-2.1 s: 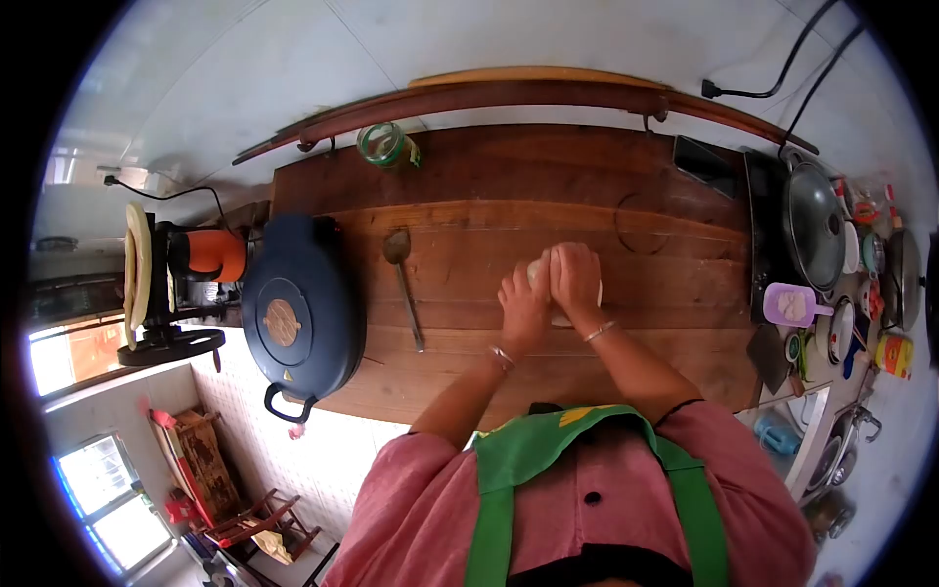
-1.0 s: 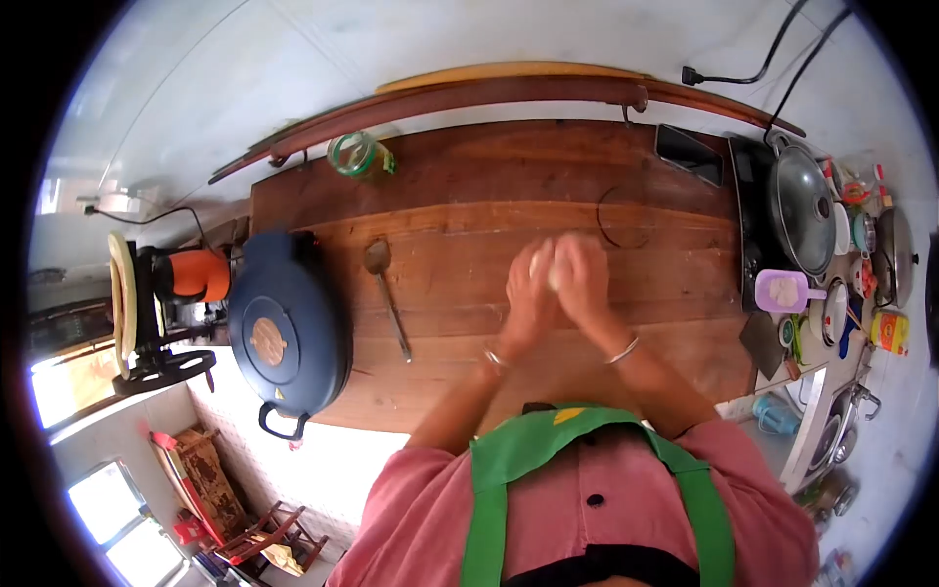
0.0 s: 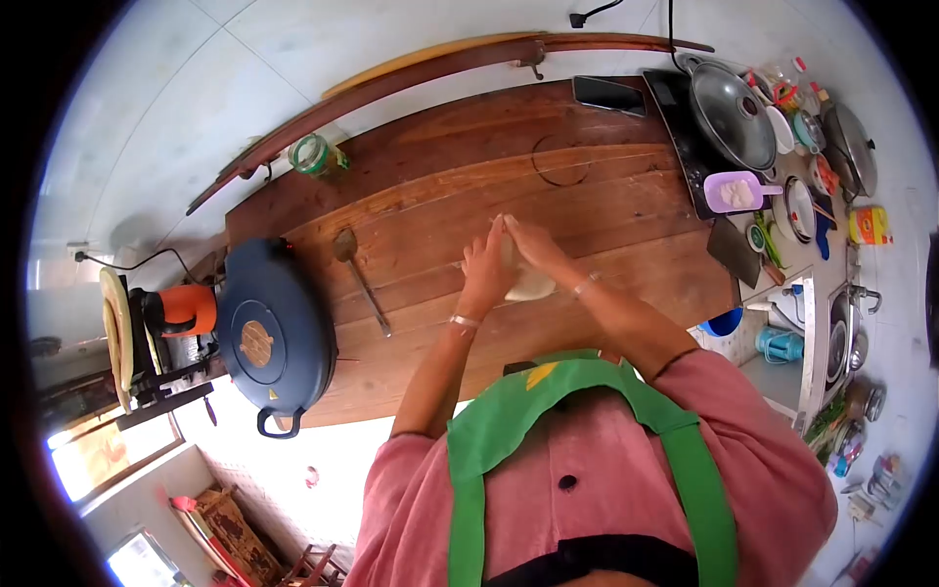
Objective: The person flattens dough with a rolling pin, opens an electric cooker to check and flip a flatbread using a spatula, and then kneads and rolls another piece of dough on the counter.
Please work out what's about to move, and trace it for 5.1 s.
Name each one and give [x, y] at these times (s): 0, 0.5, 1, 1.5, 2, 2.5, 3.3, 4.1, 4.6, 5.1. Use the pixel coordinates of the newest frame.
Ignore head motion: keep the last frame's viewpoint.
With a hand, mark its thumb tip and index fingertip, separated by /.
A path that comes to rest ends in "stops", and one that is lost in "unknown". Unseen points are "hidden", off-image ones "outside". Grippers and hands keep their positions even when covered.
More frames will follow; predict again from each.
pale round dough: [527, 274] [516, 257] [502, 239] [506, 233] [520, 201] [522, 182] [524, 229] [528, 241] [525, 226] [510, 205]
left hand: [505, 264]/[493, 221] [498, 253]/[488, 209] [496, 254]/[483, 215] [520, 252]/[503, 213] [520, 216]/[504, 165] [514, 171]/[501, 122] [523, 236]/[512, 200] [516, 228]/[510, 189] [506, 224]/[499, 184] [516, 228]/[514, 190]
right hand: [508, 224]/[504, 236] [496, 203]/[499, 207] [492, 217]/[493, 219] [508, 214]/[510, 210] [520, 175]/[523, 177] [502, 134]/[498, 141] [508, 189]/[513, 198] [519, 181]/[518, 183] [508, 178]/[512, 184] [518, 197]/[519, 190]

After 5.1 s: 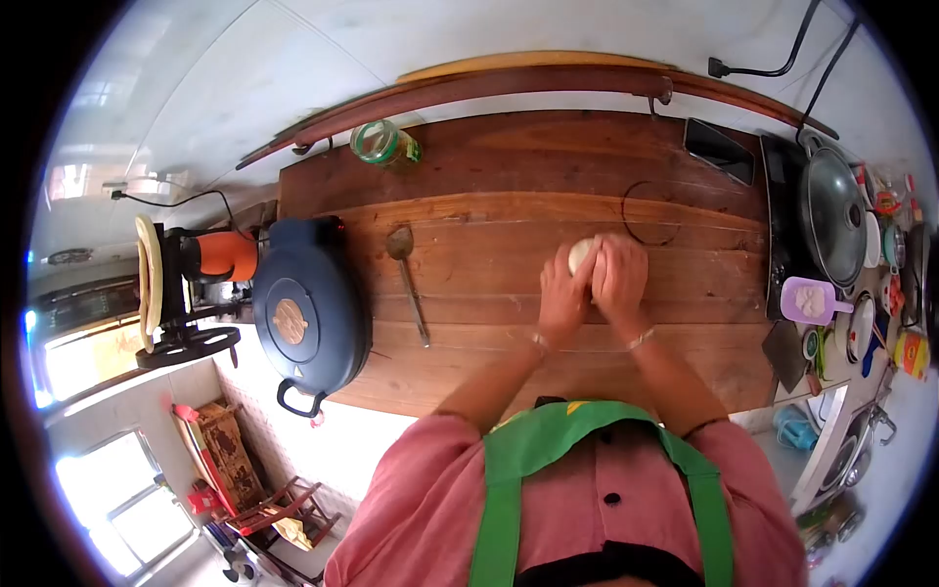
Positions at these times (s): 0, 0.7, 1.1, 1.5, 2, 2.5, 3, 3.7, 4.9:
pale round dough: [587, 261] [558, 356] [547, 397] [573, 361] [589, 350] [591, 312] [590, 292] [603, 307] [645, 346]
left hand: [585, 282]/[596, 244] [547, 336]/[541, 305] [560, 400]/[544, 376] [576, 370]/[561, 323] [593, 347]/[568, 300] [584, 294]/[569, 245] [581, 275]/[573, 237] [612, 314]/[590, 281] [617, 359]/[601, 330]
right hand: [598, 259]/[601, 250] [546, 310]/[548, 304] [548, 396]/[546, 385] [582, 318]/[578, 315] [580, 302]/[576, 310] [584, 258]/[567, 261] [580, 240]/[573, 244] [604, 287]/[603, 275] [672, 322]/[657, 308]

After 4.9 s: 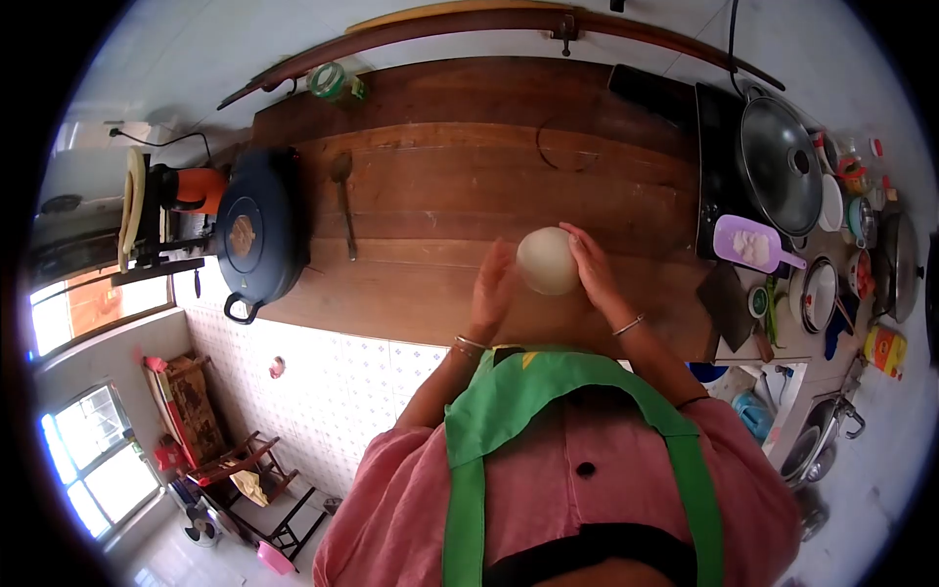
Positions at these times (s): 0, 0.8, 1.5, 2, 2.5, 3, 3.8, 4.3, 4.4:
pale round dough: [549, 261] [550, 298] [545, 294] [545, 293] [544, 293] [544, 293] [559, 299] [494, 298] [459, 272]
purple plastic flour scoop: [748, 244] [747, 243] [699, 237] [640, 214] [741, 239] stops
left hand: [521, 273]/[506, 243] [541, 284]/[545, 284] [524, 280]/[525, 272] [521, 283]/[526, 277] [521, 283]/[526, 278] [521, 283]/[523, 275] [565, 294]/[547, 285] [487, 306]/[483, 279] [439, 276]/[441, 253]
right hand: [574, 235]/[563, 225] [769, 253]/[772, 240] [719, 255]/[711, 248] [665, 230]/[660, 223] [754, 260]/[752, 254] [756, 245]/[761, 233] [740, 218]/[740, 212] [516, 211]/[513, 203] [508, 204]/[506, 197]

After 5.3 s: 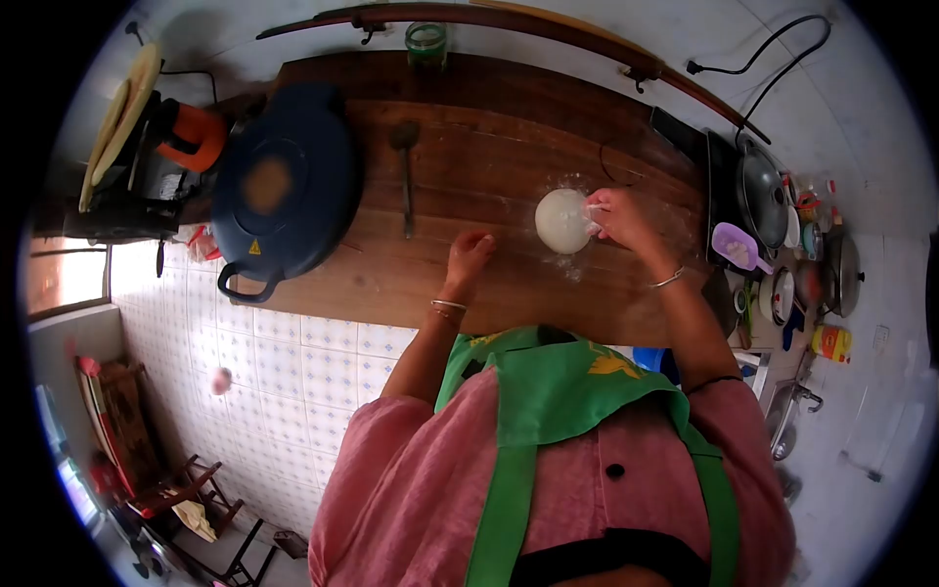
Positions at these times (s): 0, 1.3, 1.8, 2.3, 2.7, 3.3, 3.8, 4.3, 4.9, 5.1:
pale round dough: [565, 220] [564, 225] [571, 238] [574, 231] [581, 225] [588, 240] [579, 232] [560, 205] [577, 232] [579, 230]
left hand: [488, 236]/[488, 235] [539, 183]/[538, 174] [484, 259]/[481, 255] [489, 231]/[481, 215] [500, 220]/[489, 195] stops
right hand: [590, 213]/[585, 209] [539, 208]/[540, 192] [570, 247]/[564, 219] [597, 225]/[597, 222] [546, 222]/[544, 191] [588, 236]/[590, 213] [599, 222]/[595, 219] [531, 184]/[528, 158] [592, 208]/[591, 191] [554, 222]/[550, 193]

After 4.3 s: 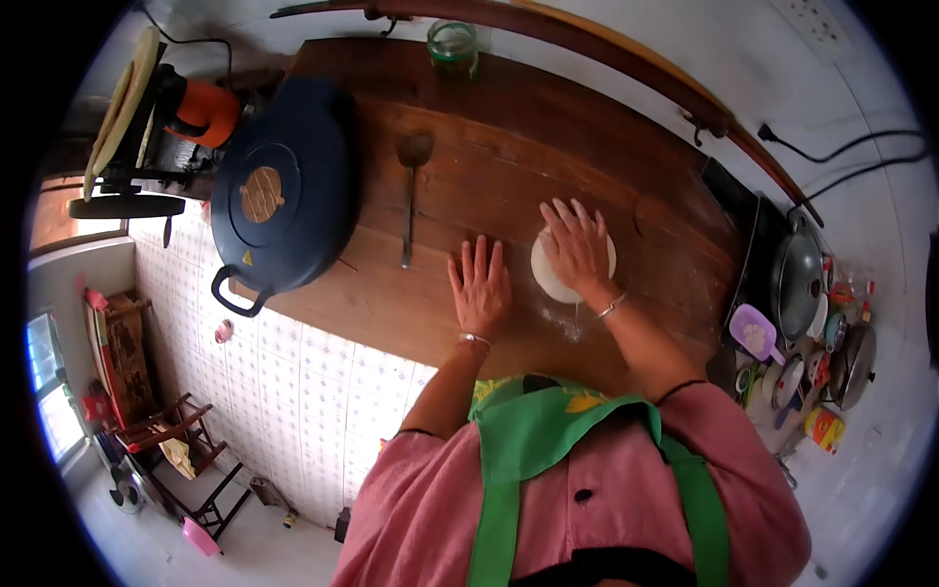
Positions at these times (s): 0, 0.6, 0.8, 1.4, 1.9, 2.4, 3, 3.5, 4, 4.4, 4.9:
pale round dough: [574, 263] [587, 288] [587, 292] [587, 291] [584, 303] [568, 282] stops
dark wooden rolling pin: [558, 38] [558, 38] [558, 38] [558, 38] [558, 38] [558, 38] [558, 38] [546, 39] [570, 60] [578, 308] [546, 301]
right hand: [545, 236]/[548, 205] [608, 272]/[613, 251] [561, 282]/[564, 250] [579, 282]/[589, 247] [617, 298]/[616, 297] [530, 270]/[539, 236] [625, 110]/[634, 84] [587, 57]/[583, 27] [620, 104]/[630, 70] [608, 333]/[612, 311] [641, 315]/[647, 295]

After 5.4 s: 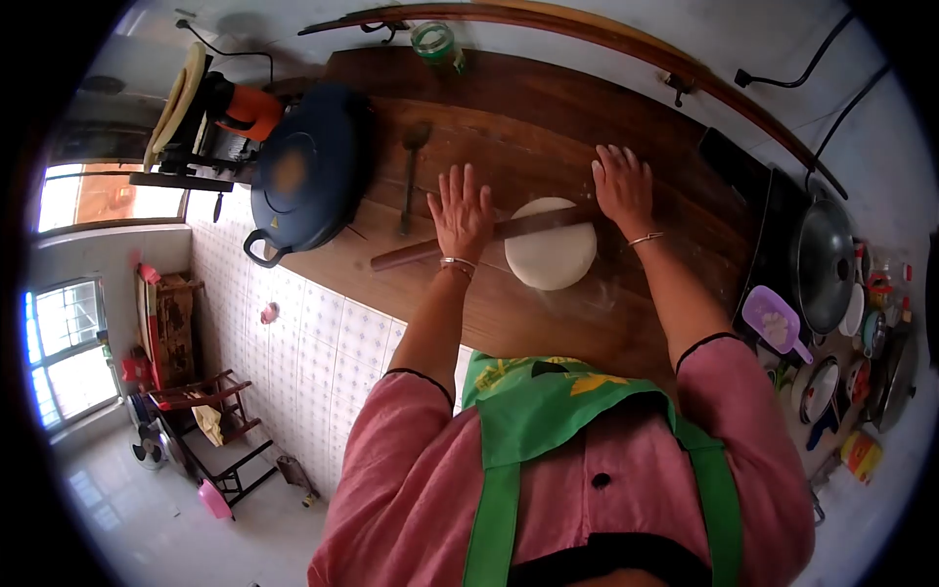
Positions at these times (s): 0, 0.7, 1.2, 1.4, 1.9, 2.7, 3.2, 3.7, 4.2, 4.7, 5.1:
pale round dough: [550, 244] [550, 244] [545, 237] [555, 252] [569, 268] stops
dark wooden rolling pin: [525, 226] [522, 252] [517, 226] [524, 255] [543, 265] [543, 251] [538, 214] [538, 303] [549, 268] [542, 236] [545, 275]
left hand: [488, 189]/[467, 166] [500, 244]/[484, 215] [491, 203]/[470, 180] [500, 274]/[493, 252] [526, 238]/[510, 208] [518, 222]/[506, 192] [507, 167]/[489, 144] [525, 325]/[519, 299] [504, 230]/[485, 205] [495, 189]/[478, 164] [509, 266]/[499, 238]
right hand: [601, 170]/[606, 155] [602, 230]/[609, 209] [529, 190]/[534, 178] [569, 231]/[571, 220] [625, 228]/[631, 211] [620, 216]/[628, 196] [589, 164]/[595, 155] [619, 301]/[625, 290] [628, 227]/[634, 207] [624, 176]/[629, 162] [626, 265]/[631, 244]

